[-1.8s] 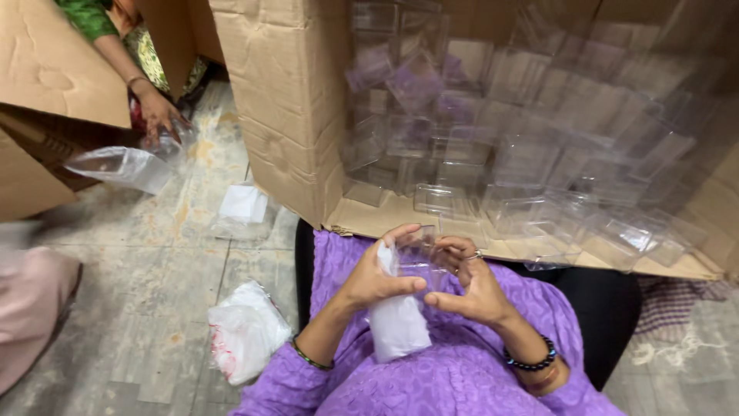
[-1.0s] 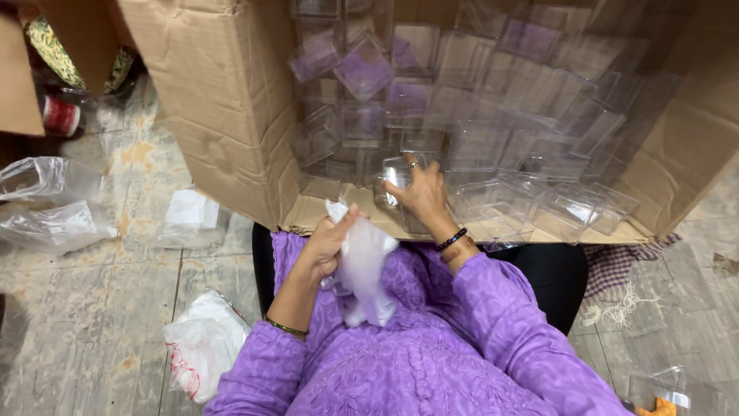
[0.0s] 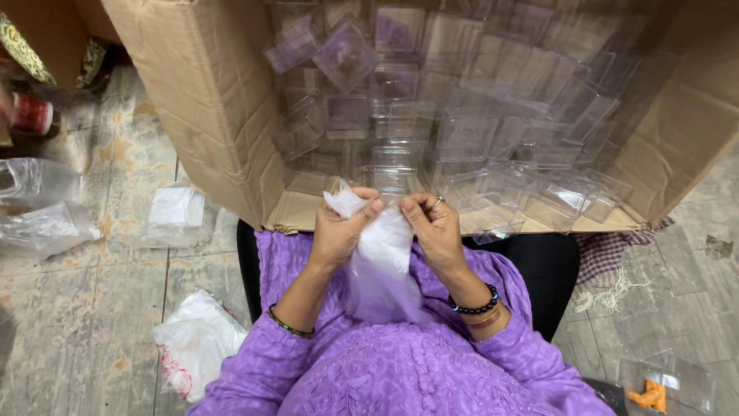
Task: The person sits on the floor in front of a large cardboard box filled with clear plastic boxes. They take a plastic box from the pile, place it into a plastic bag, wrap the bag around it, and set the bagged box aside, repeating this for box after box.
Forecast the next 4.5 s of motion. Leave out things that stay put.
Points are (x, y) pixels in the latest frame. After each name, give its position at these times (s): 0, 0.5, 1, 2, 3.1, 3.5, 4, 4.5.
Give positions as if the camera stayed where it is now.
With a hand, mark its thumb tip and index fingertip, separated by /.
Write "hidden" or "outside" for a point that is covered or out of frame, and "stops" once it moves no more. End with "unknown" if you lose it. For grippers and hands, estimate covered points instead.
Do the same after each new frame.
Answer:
bunch of thin plastic bags: (381, 254) (378, 283) (353, 219) (285, 314) (208, 282) (284, 270) (302, 273) (358, 298)
clear plastic box: (390, 183) (390, 183) (389, 176) (282, 267) (189, 215) stops
clear plastic box: hidden hidden hidden hidden (286, 44) (291, 223) (303, 217) (373, 221)
thin clear plastic bag: hidden hidden (389, 176) (286, 272) (190, 220) (187, 226) stops
left hand: (378, 207)/(377, 200) (389, 241)/(391, 242) (375, 140)/(380, 141) (250, 241)/(262, 241) (190, 228)/(173, 242) (291, 262)/(269, 195) (286, 239)/(306, 192) (360, 263)/(354, 192)
right hand: (407, 205)/(402, 206) (413, 224)/(411, 233) (420, 152)/(423, 150) (325, 240)/(325, 251) (297, 54)/(306, 49) (316, 269)/(317, 263) (421, 234)/(426, 224) (394, 249)/(404, 201)

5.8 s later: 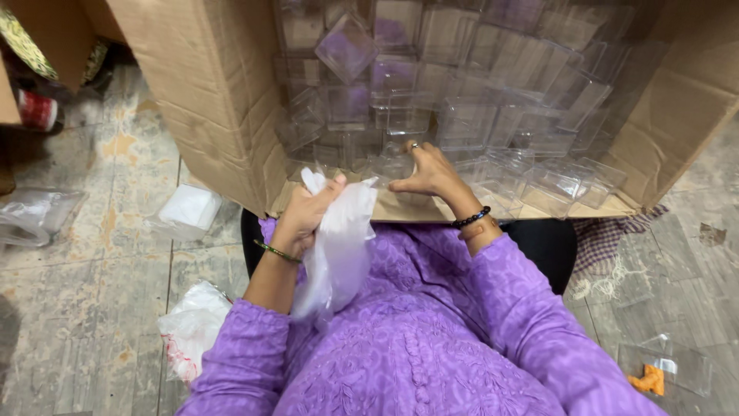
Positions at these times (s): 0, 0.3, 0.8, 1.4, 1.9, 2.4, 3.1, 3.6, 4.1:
bunch of thin plastic bags: (337, 243) (350, 223) (383, 217) (382, 256) (349, 261) (374, 219) (284, 321) (263, 330) (232, 281)
clear plastic box: (390, 171) (395, 158) (395, 163) (395, 163) (395, 163) (403, 174) (280, 256) (243, 239) (206, 219)
thin clear plastic bag: hidden hidden hidden hidden (403, 247) (402, 185) (281, 262) (243, 244) (206, 224)
left hand: (338, 181)/(343, 198) (345, 164)/(346, 177) (377, 182)/(377, 179) (389, 210)/(386, 216) (363, 200)/(368, 198) (383, 156)/(395, 137) (262, 266)/(272, 261) (234, 262)/(250, 256) (217, 230)/(187, 253)
right hand: (393, 187)/(405, 151) (385, 169)/(402, 141) (411, 175)/(410, 172) (410, 197)/(408, 205) (418, 217)/(416, 211) (426, 164)/(424, 160) (313, 244)/(317, 258) (302, 232)/(300, 219) (341, 168)/(344, 150)

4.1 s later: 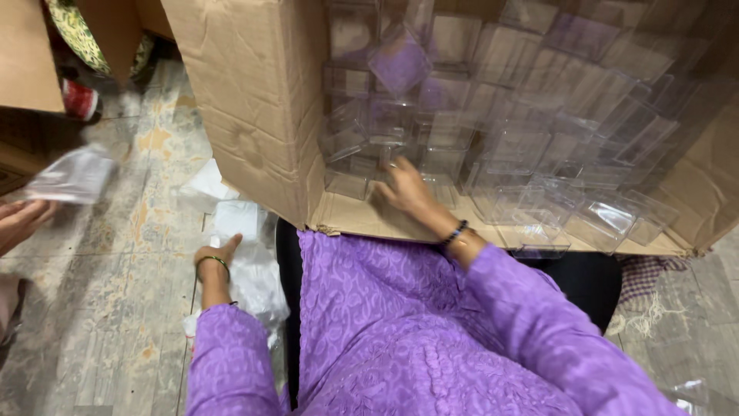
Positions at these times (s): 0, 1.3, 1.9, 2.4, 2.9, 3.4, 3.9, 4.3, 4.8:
bunch of thin plastic bags: (256, 287) (343, 283) (384, 303) (452, 277) (413, 299) (385, 322) (396, 330) (398, 331) (377, 329)
clear plastic box: (421, 187) (438, 180) (423, 191) stops
clear plastic box: hidden (367, 189) (455, 234) (465, 242) (476, 251) (434, 232) (436, 240) (437, 241) (420, 265)
clear plastic lid: hidden hidden (466, 233) (562, 313) hidden hidden hidden hidden hidden
left hand: (246, 234)/(214, 254) (355, 212)/(358, 205) (437, 247)/(440, 245) (505, 257)/(496, 247) (455, 255)/(444, 221) (421, 270)/(400, 189) (445, 287)/(421, 198) (445, 289)/(421, 196) (417, 269)/(423, 244)
right hand: (379, 183)/(384, 165) (420, 206)/(448, 177) (464, 247)/(460, 233) (554, 353)/(574, 308) (488, 282)/(508, 241) (437, 287)/(453, 232) (446, 290)/(464, 234) (447, 296)/(464, 239) (437, 330)/(450, 259)

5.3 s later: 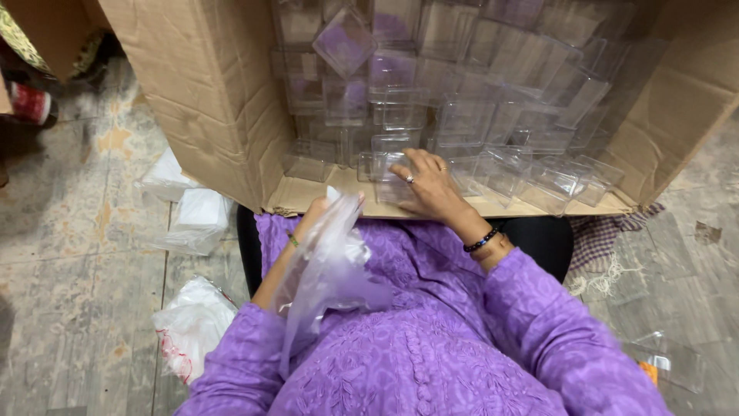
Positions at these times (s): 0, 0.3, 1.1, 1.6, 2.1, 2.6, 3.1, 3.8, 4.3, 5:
bunch of thin plastic bags: (329, 268) (362, 247) (349, 241) (358, 258) (358, 259) (309, 299) (364, 231) (293, 325) (220, 282) (319, 254)
clear plastic box: (379, 168) (379, 168) (379, 168) (379, 168) (379, 168) (379, 168) (379, 168) (379, 168) (384, 163) (394, 174)
clear plastic box: (398, 179) (401, 175) (401, 175) (401, 175) (401, 175) (401, 175) (400, 180) (336, 249) (207, 223) (211, 215)
thin clear plastic bag: hidden hidden hidden hidden hidden (376, 282) (393, 198) (333, 258) (207, 227) (208, 222)
left hand: (359, 199)/(359, 212) (372, 171)/(355, 194) (378, 194)/(369, 190) (377, 204)/(371, 214) (379, 203)/(372, 216) (345, 249)/(350, 249) (383, 191)/(386, 184) (305, 278)/(319, 277) (200, 238)/(204, 239) (331, 185)/(327, 172)
right hand: (401, 202)/(394, 166) (415, 178)/(415, 157) (389, 201)/(396, 172) (402, 204)/(398, 197) (402, 204)/(400, 204) (423, 242)/(415, 233) (430, 156)/(429, 172) (338, 226)/(334, 228) (365, 159)/(397, 137) (388, 189)/(400, 166)

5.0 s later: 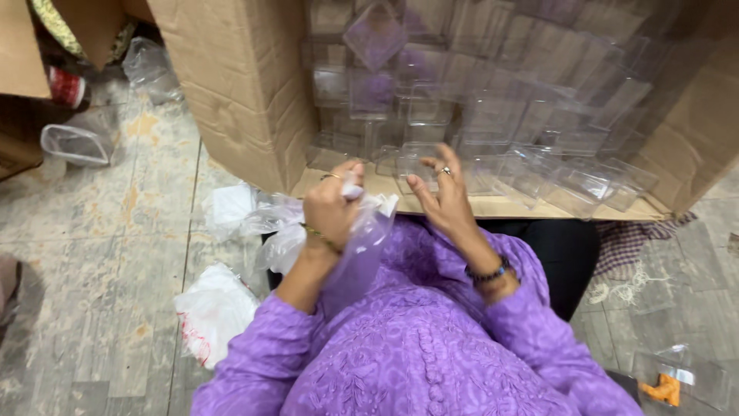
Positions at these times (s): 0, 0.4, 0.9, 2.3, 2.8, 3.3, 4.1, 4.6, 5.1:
bunch of thin plastic bags: (341, 248) (381, 242) (392, 261) (391, 243) (326, 311) (250, 311) (279, 270) (366, 221) (379, 249)
clear plastic box: (418, 171) (428, 166) (428, 166) (418, 176) (384, 244) (240, 249) (244, 210) stops
clear plastic box: (329, 159) (329, 159) (329, 159) (329, 159) (329, 159) (332, 155) (385, 149) (417, 157) (417, 157)
thin clear plastic bag: hidden hidden hidden (417, 185) (378, 254) (238, 256) (237, 217) stops
left hand: (356, 180)/(352, 167) (393, 190)/(388, 180) (402, 201)/(394, 218) (394, 163)/(397, 170) (345, 272)/(358, 286) (238, 232)/(253, 255) (304, 194)/(316, 198) (392, 151)/(387, 137) (399, 190)/(394, 182)
right hand: (410, 186)/(424, 163) (422, 190)/(417, 184) (437, 197)/(434, 206) (441, 168)/(432, 171) (360, 204)/(361, 206) (321, 168)/(340, 135) (389, 182)/(391, 143) (410, 177)/(406, 163) (432, 183)/(429, 177)

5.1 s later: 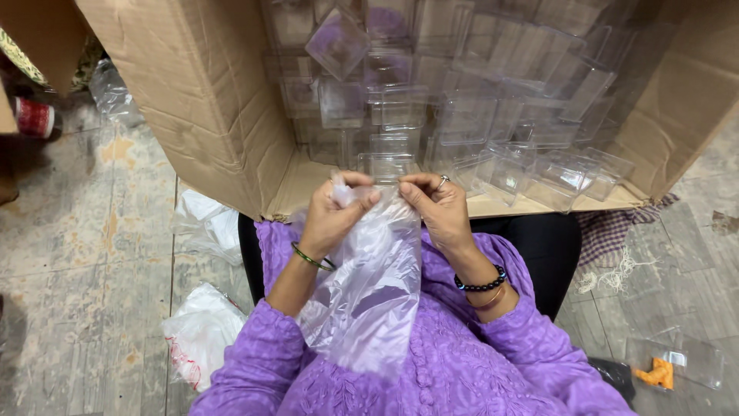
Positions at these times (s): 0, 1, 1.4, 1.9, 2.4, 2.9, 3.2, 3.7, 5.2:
bunch of thin plastic bags: (358, 260) (372, 209) (361, 226) (357, 259) (240, 318) (237, 310) (298, 267) (377, 229) (365, 217)
clear plastic box: (385, 169) (386, 154) (387, 169) (384, 207) (195, 233) (199, 243) stops
clear plastic box: (337, 44) (337, 44) (337, 44) (337, 44) (340, 44) (367, 76) (383, 168) (403, 160) (398, 173)
thin clear plastic bag: (375, 295) (386, 150) (387, 180) (376, 213) (198, 237) (199, 248) (195, 254) stops
left hand: (372, 199)/(368, 191) (365, 134)/(363, 136) (365, 156)/(375, 158) (364, 195)/(377, 197) (179, 246)/(207, 245) (218, 244)/(191, 272) (286, 201)/(300, 190) (390, 168)/(379, 156) (379, 157)/(389, 125)
right hand: (406, 189)/(403, 183) (407, 136)/(414, 135) (416, 146)/(416, 160) (417, 174)/(419, 181) (325, 92)/(339, 60) (356, 111)/(382, 44) (378, 168)/(410, 138) (396, 183)/(395, 170) (420, 155)/(415, 164)

